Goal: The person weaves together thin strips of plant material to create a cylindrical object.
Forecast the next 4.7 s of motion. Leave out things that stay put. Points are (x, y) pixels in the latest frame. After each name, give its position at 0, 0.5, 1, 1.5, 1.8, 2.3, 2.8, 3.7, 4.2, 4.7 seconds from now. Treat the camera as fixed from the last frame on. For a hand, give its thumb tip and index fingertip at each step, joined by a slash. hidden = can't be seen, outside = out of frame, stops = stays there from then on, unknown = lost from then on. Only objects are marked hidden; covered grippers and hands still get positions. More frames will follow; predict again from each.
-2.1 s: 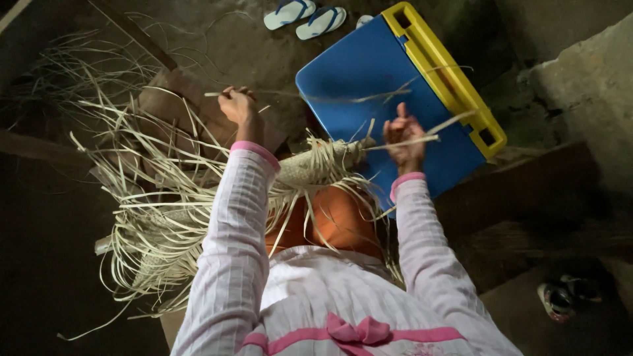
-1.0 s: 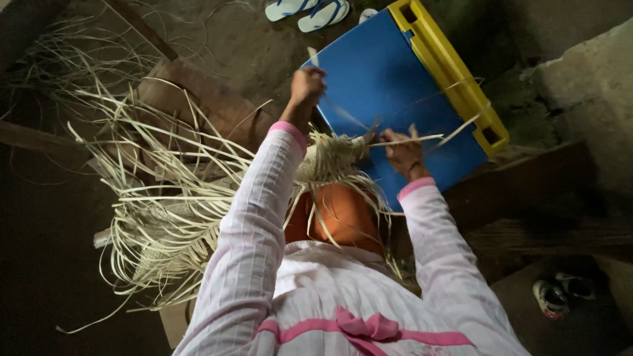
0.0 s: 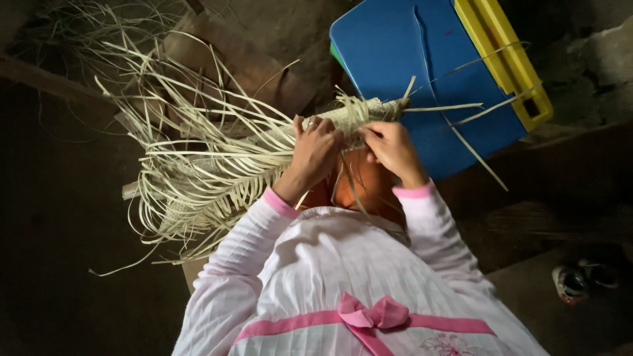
left hand: (345, 147)/(337, 142) (336, 137)/(335, 140) (326, 139)/(327, 140) (329, 141)/(331, 137) (336, 135)/(333, 136) (338, 135)/(336, 136) (335, 141)/(333, 143) (337, 141)/(333, 146) (342, 139)/(337, 143) (342, 139)/(339, 145)
right hand: (359, 131)/(356, 131) (333, 133)/(340, 128) (337, 130)/(339, 126) (339, 148)/(335, 143) (361, 132)/(369, 134) (339, 141)/(336, 141) (370, 110)/(373, 119) (338, 153)/(337, 154) (389, 153)/(377, 154) (347, 152)/(343, 155)

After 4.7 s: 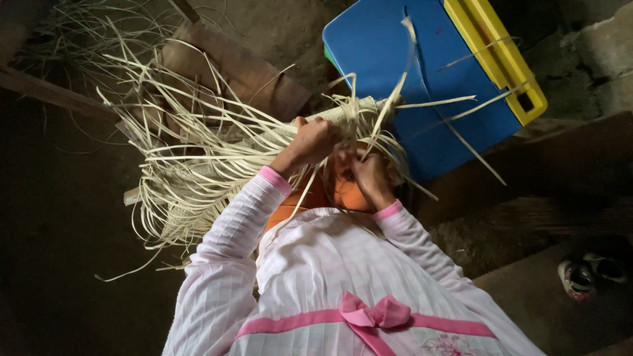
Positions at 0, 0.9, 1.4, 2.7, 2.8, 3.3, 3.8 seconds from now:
right hand: (344, 154)/(340, 156) (367, 123)/(365, 126) (352, 130)/(353, 133) (344, 148)/(344, 153) (346, 148)/(346, 153) (370, 129)/(376, 135) (356, 133)/(357, 138)

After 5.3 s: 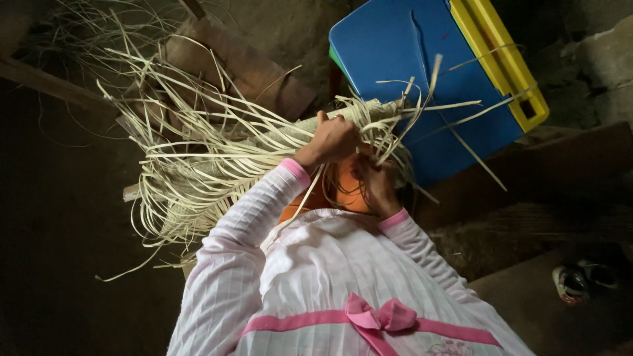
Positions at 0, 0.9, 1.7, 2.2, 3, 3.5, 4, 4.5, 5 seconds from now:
woven straw cylinder with loose ends: (265, 154) (269, 152) (269, 153) (267, 153) (262, 153) (263, 154) (272, 158) (259, 161) (253, 162)
left hand: (353, 145)/(350, 145) (363, 139)/(354, 140) (361, 140)/(356, 140) (358, 136)/(350, 138) (399, 70)/(389, 85) (387, 41)/(375, 46) (379, 40)/(369, 10) (351, 127)/(350, 127) (362, 128)/(364, 128)
right hand: (358, 153)/(356, 161) (367, 142)/(367, 142) (365, 136)/(367, 139) (356, 156)/(357, 157) (386, 169)/(386, 196) (427, 224)/(425, 222) (435, 198)/(440, 197) (371, 148)/(368, 144) (370, 135)/(363, 129)

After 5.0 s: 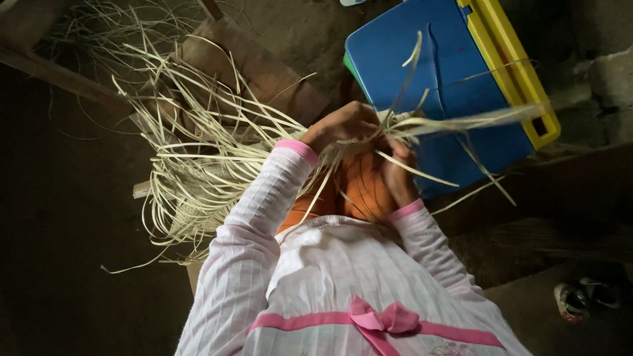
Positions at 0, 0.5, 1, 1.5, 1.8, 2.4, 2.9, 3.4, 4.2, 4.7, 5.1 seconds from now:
woven straw cylinder with loose ends: (267, 158) (278, 158) (280, 162) (288, 162) (288, 162) (279, 168) (273, 163) (275, 162) (272, 153) stops
thin straw strip: hidden hidden hidden hidden hidden hidden hidden (336, 143) (279, 113) (255, 77) (264, 93)
short straw strip: hidden hidden (384, 164) (345, 224) (368, 214) (46, 115) hidden hidden hidden hidden hidden
left hand: (377, 129)/(379, 129) (380, 158)/(368, 143) (384, 132)/(376, 128) (381, 164)/(380, 164) (327, 208)/(332, 220) (104, 115)/(116, 106) (253, 133)/(253, 129) (291, 133)/(288, 129) (222, 99)/(241, 101) (209, 73)/(202, 73) (315, 102)/(310, 94)
right hand: (386, 137)/(378, 131) (376, 144)/(379, 143) (361, 191)/(359, 187) (313, 242)/(294, 238) (332, 234)/(333, 230) (362, 163)/(359, 150) (357, 169)/(354, 165) (384, 153)/(379, 147) (332, 125)/(330, 128) (361, 104)/(357, 96) (318, 109)/(314, 107)

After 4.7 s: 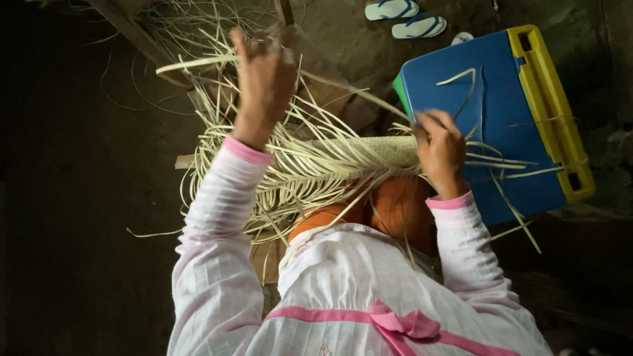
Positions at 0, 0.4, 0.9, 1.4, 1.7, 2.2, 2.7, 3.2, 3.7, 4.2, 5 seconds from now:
thin straw strip: (321, 81) (326, 97) (371, 111) (396, 76) (497, 116) (527, 186) (501, 105) (516, 131) stops
left hand: (287, 69)/(281, 68) (373, 113)/(370, 106) (368, 120)/(371, 118) (442, 78)/(461, 83) (496, 45)/(499, 53) (382, 120)/(391, 118) (374, 128)/(378, 127) (382, 112)/(385, 107) (402, 160)/(399, 152) (397, 148)/(396, 145) (402, 146)/(403, 148)
right hand: (416, 124)/(413, 116) (375, 120)/(372, 118) (376, 116)/(375, 114) (397, 105)/(446, 51) (557, 159)/(550, 164) (540, 215)/(540, 214) (530, 117)/(531, 109) (530, 200)/(524, 210) (510, 220)/(509, 209) (425, 154)/(421, 151) (405, 142)/(409, 138)

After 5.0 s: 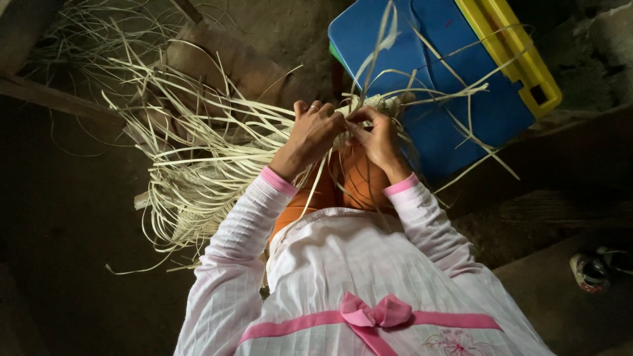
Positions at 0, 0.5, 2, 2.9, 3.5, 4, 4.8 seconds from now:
left hand: (338, 130)/(340, 131) (336, 129)/(333, 128) (346, 130)/(346, 135) (342, 136)/(340, 138) (347, 135)/(346, 137) stops
right hand: (340, 125)/(344, 119) (345, 124)/(353, 124) (346, 137)/(345, 138) (355, 130)/(355, 124) (354, 146)/(354, 139) (352, 144)/(350, 143) (369, 127)/(370, 124)

